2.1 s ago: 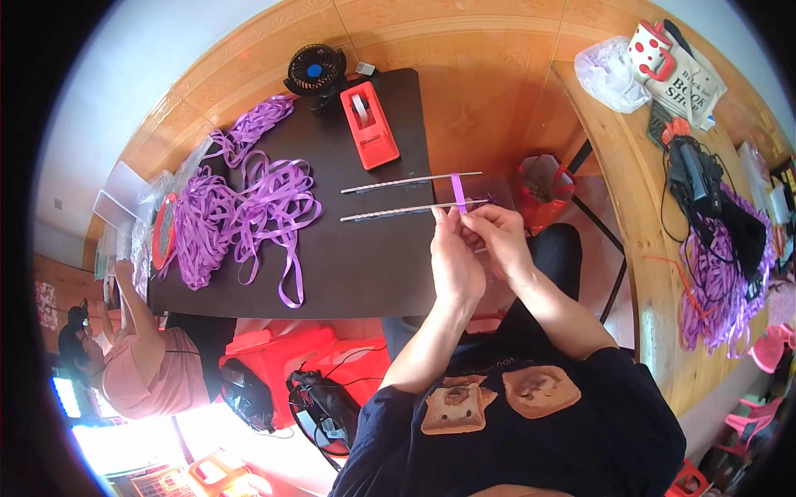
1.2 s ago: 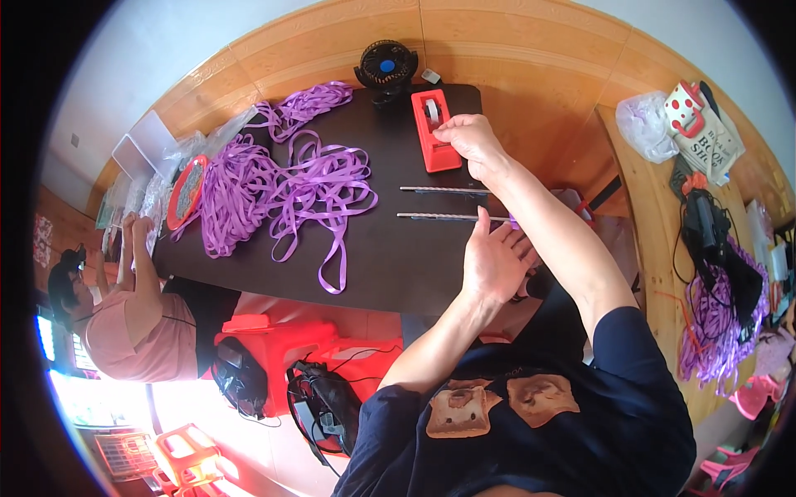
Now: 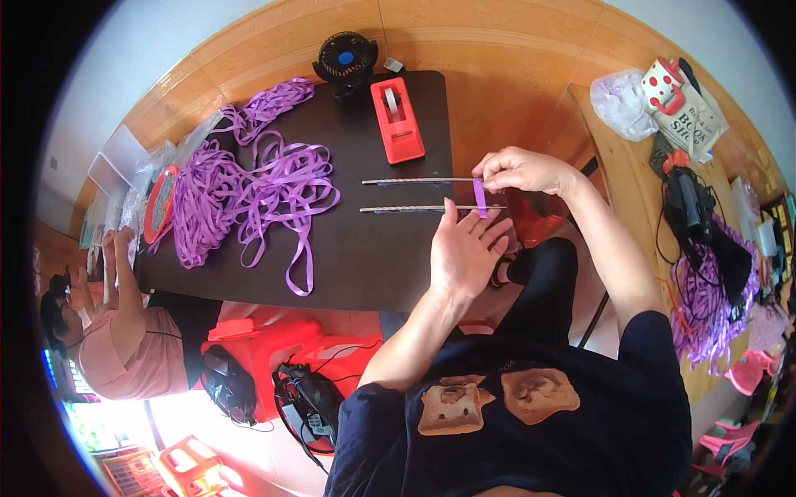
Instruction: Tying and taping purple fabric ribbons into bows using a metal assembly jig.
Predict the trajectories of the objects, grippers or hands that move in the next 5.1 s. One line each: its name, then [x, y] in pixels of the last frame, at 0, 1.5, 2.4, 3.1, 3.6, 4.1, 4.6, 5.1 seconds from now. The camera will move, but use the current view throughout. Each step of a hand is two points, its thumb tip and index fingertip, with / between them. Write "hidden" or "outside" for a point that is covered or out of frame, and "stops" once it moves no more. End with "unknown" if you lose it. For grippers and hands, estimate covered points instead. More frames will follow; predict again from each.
right hand: [488, 188]/[494, 192] [471, 198]/[495, 201] [473, 206]/[467, 207] [490, 193]/[483, 169] [481, 196]/[474, 166] [494, 168]/[463, 165] [489, 195]/[474, 174] [480, 187]/[474, 177]

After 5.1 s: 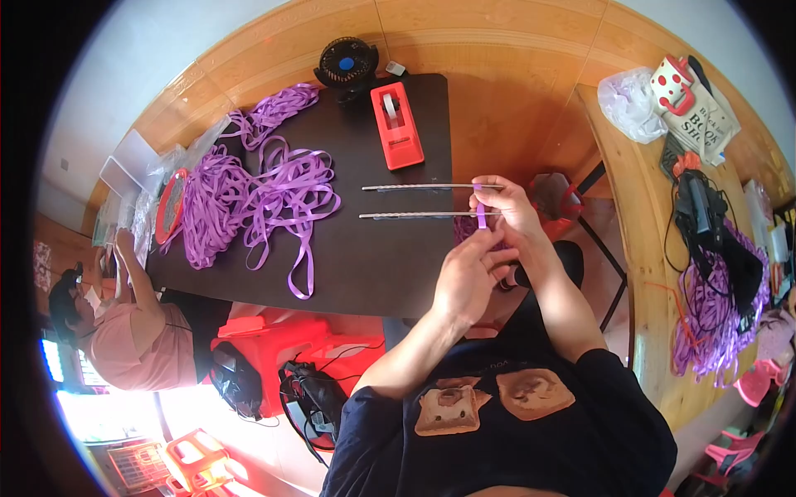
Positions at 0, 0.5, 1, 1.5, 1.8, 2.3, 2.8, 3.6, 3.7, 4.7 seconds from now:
purple ribbon bundle: [481, 211] [508, 208] hidden hidden hidden hidden hidden hidden hidden hidden
purple ribbon loop: [305, 249] [305, 249] [328, 238] [372, 246] [419, 269] [506, 305] [557, 252] [504, 275] [504, 275] [515, 287]
left hand: [481, 236]/[499, 227] [338, 250]/[327, 239] [351, 250]/[341, 246] [412, 279]/[413, 272] [405, 280]/[412, 245] [479, 309]/[476, 260] [496, 293]/[509, 299] [498, 286]/[515, 283] [499, 290]/[516, 284] [514, 301]/[521, 291]
right hand: [480, 192]/[475, 181] [532, 181]/[536, 170] [474, 246]/[471, 240] [434, 292]/[411, 267] [476, 296]/[469, 291] [546, 288]/[542, 277] [623, 201]/[615, 198] [512, 274]/[499, 259] [515, 271]/[501, 257] [509, 285]/[499, 273]

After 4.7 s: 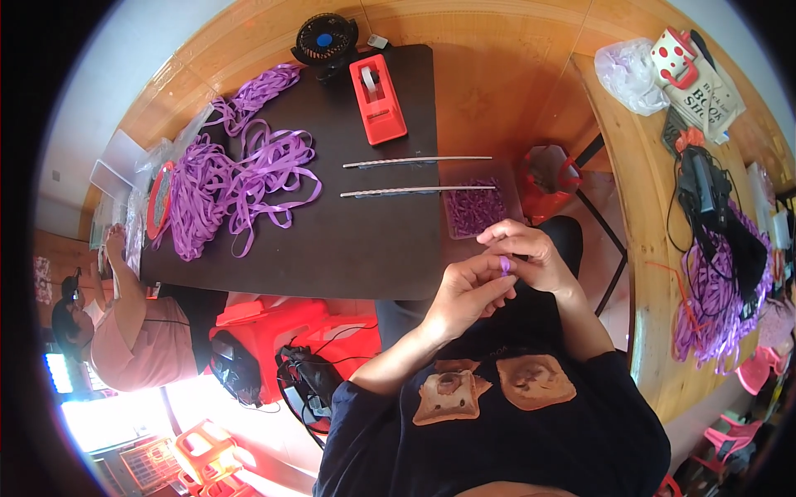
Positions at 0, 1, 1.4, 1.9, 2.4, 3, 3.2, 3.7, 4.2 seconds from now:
purple ribbon loop: [505, 266] [478, 166] [466, 181] [468, 219] [461, 221] [464, 227] [469, 235] [475, 231] [483, 264]
left hand: [506, 280]/[514, 269] [479, 186]/[481, 176] [470, 201]/[474, 196] [478, 287]/[481, 279] [467, 274]/[466, 262] [466, 277]/[463, 275] [473, 271]/[472, 270] [477, 230]/[478, 221] [469, 181]/[474, 174]
right hand: [501, 262]/[489, 250] [483, 147]/[476, 140] [463, 177]/[459, 172] [462, 230]/[459, 230] [461, 275]/[460, 277] [465, 295]/[462, 295] [472, 311]/[468, 309] [482, 320]/[475, 316] [488, 308]/[486, 308]

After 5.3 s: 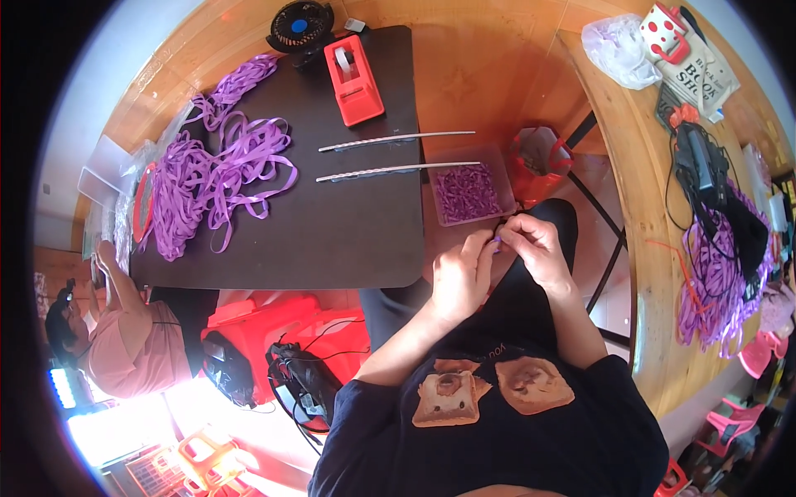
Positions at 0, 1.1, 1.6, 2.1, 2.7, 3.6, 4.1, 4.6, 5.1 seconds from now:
purple ribbon loop: [496, 242] [496, 253] [498, 234] [462, 147] [457, 181] [448, 224] [451, 225] [451, 222] [454, 213]
left hand: [494, 245]/[493, 238] [486, 251]/[494, 259] [485, 237]/[496, 240] [465, 171]/[471, 163] [466, 217]/[473, 209] [451, 272]/[451, 264] [454, 263]/[454, 258] [455, 271]/[457, 269] [460, 279]/[454, 269]
right hand: [502, 234]/[502, 239] [507, 264]/[506, 235] [513, 204]/[506, 194] [459, 122]/[455, 108] [439, 187]/[436, 179] [454, 309]/[450, 311] [457, 319]/[450, 318] [490, 244]/[489, 228] [460, 247]/[452, 234]

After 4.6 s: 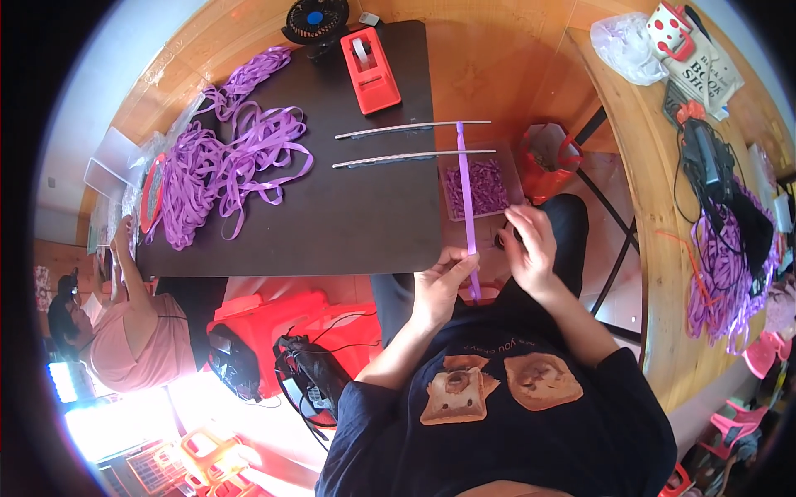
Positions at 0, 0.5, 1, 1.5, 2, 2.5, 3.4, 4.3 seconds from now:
purple ribbon loop: [468, 211] [471, 201] [467, 205] [474, 156] [461, 112] [459, 113] [465, 118] [507, 177]
left hand: [471, 260]/[473, 258] [476, 267]/[471, 257] [469, 268]/[463, 256] [469, 237]/[476, 234] [484, 191]/[484, 177] [469, 143]/[462, 128] [471, 142]/[457, 122] [449, 177]/[478, 171]
right hand: [505, 234]/[505, 217] [477, 235]/[470, 221] [473, 240]/[472, 232] [473, 117]/[469, 115] [454, 107]/[461, 110] [451, 103]/[460, 108] [457, 93]/[459, 98] [512, 210]/[533, 192]

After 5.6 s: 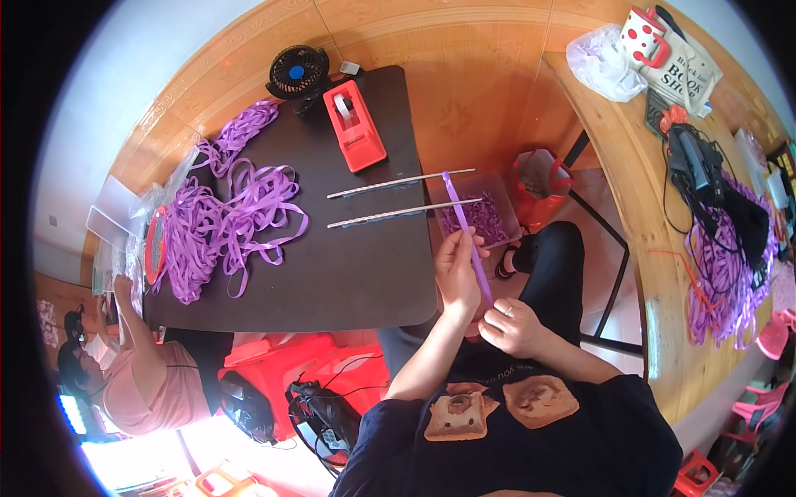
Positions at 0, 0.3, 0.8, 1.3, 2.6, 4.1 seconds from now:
left hand: [463, 234]/[473, 228] [466, 236]/[475, 230] [468, 237]/[473, 229] [470, 249]/[478, 249] [466, 285]/[469, 283] [473, 303]/[482, 302]
right hand: [488, 332]/[490, 327] [485, 346]/[478, 335] [488, 360]/[479, 353] [457, 217]/[470, 219] [459, 250]/[460, 242] [471, 277]/[464, 256]

